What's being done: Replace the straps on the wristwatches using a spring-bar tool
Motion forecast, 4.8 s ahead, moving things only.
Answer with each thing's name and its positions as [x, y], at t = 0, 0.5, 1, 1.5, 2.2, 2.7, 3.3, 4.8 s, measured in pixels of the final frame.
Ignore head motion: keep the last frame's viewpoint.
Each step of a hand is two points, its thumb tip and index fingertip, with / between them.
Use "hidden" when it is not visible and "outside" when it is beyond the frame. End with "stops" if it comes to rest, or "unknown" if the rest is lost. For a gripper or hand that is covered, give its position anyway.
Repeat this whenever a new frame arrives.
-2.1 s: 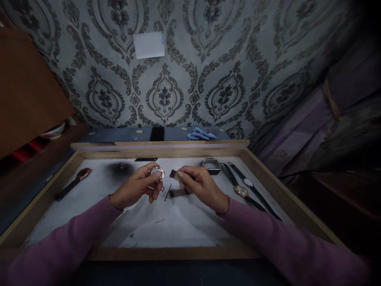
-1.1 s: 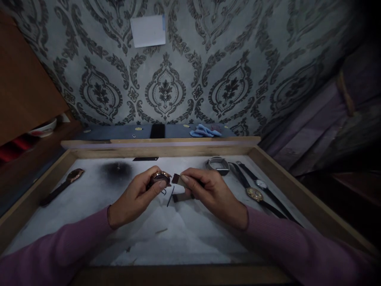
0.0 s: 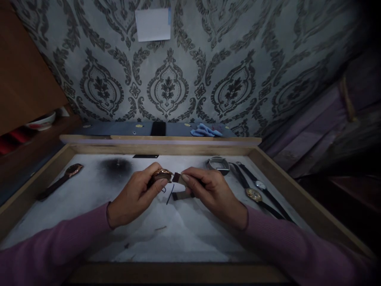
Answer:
dark brown leather strap half: [179, 178] [178, 178] [178, 179] [177, 182] [177, 182] [178, 179] [178, 180] [175, 185]
left hand: [167, 179]/[161, 186] [168, 179]/[162, 187] [169, 178]/[162, 188] [169, 179]/[163, 188] [170, 178]/[167, 186] [169, 179]/[167, 186] [169, 179]/[166, 186] [175, 188]/[170, 189]
right hand: [183, 176]/[181, 186] [182, 176]/[180, 187] [182, 177]/[179, 188] [181, 180]/[179, 189] [181, 180]/[178, 190] [183, 178]/[181, 188] [185, 178]/[181, 189] [180, 184]/[177, 194]

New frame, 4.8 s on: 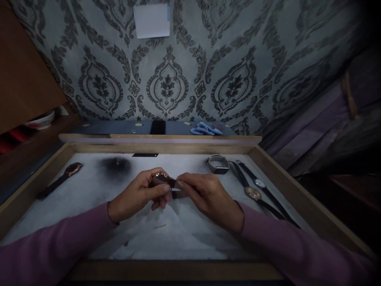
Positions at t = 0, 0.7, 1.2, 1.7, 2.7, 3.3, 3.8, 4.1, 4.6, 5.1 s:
left hand: [174, 187]/[169, 188] [174, 186]/[168, 187] [174, 183]/[167, 187] [175, 184]/[168, 185] [175, 184]/[167, 186] [174, 185]/[167, 186] [175, 184]/[167, 188] [174, 184]/[167, 189] [174, 185]/[167, 188] [171, 175]/[168, 186]
right hand: [179, 182]/[176, 192] [177, 184]/[179, 196] [179, 184]/[176, 193] [178, 185]/[177, 196] [177, 183]/[176, 196] [176, 183]/[176, 197] [177, 183]/[177, 198] [177, 185]/[178, 200] stops

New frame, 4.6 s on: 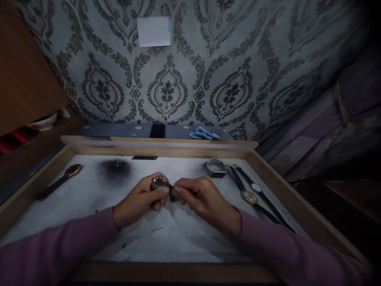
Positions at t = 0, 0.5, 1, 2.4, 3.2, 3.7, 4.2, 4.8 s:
left hand: [172, 187]/[166, 191] [169, 178]/[166, 189] [169, 179]/[167, 188] [170, 192]/[169, 195] [171, 187]/[165, 195] [170, 185]/[165, 193] [171, 187]/[164, 195] [172, 189]/[168, 194]

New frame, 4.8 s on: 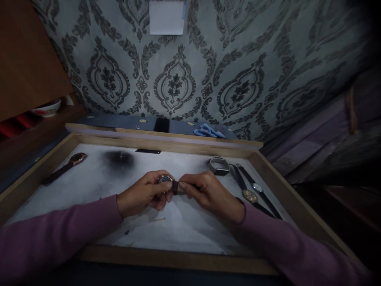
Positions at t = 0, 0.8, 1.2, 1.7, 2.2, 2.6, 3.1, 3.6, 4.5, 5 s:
round rose-gold watch case: [166, 181] [163, 191] [163, 191] [163, 189] stops
left hand: [177, 183]/[172, 187] [176, 204]/[169, 198] [172, 208]/[167, 196] [177, 201]/[169, 196] [175, 203]/[169, 194] [172, 203]/[169, 194] [173, 199]/[170, 191] [179, 196]/[170, 192] [181, 196]/[173, 193] [181, 197]/[172, 195]
right hand: [181, 183]/[181, 195] [177, 191]/[181, 204] [177, 192]/[183, 204] [177, 190]/[182, 204] [179, 188]/[181, 201] [179, 188]/[180, 200] [180, 186]/[180, 196] [180, 187]/[182, 198] [181, 190]/[189, 204] [181, 191]/[186, 204]

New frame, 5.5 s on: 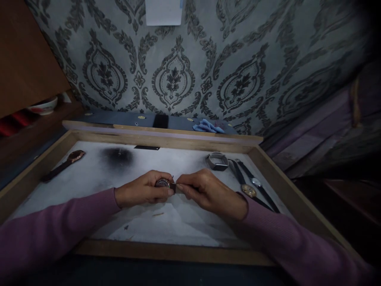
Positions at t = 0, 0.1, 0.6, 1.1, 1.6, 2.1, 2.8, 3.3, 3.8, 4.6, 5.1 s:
left hand: [181, 192]/[171, 193] [180, 193]/[170, 194] [179, 193]/[169, 195] [178, 193]/[169, 195] [179, 193]/[168, 195] [176, 193]/[168, 195] [174, 195]/[167, 190] [174, 195]/[167, 192] [174, 196]/[167, 193] [177, 190]/[169, 189] [177, 190]/[169, 189]

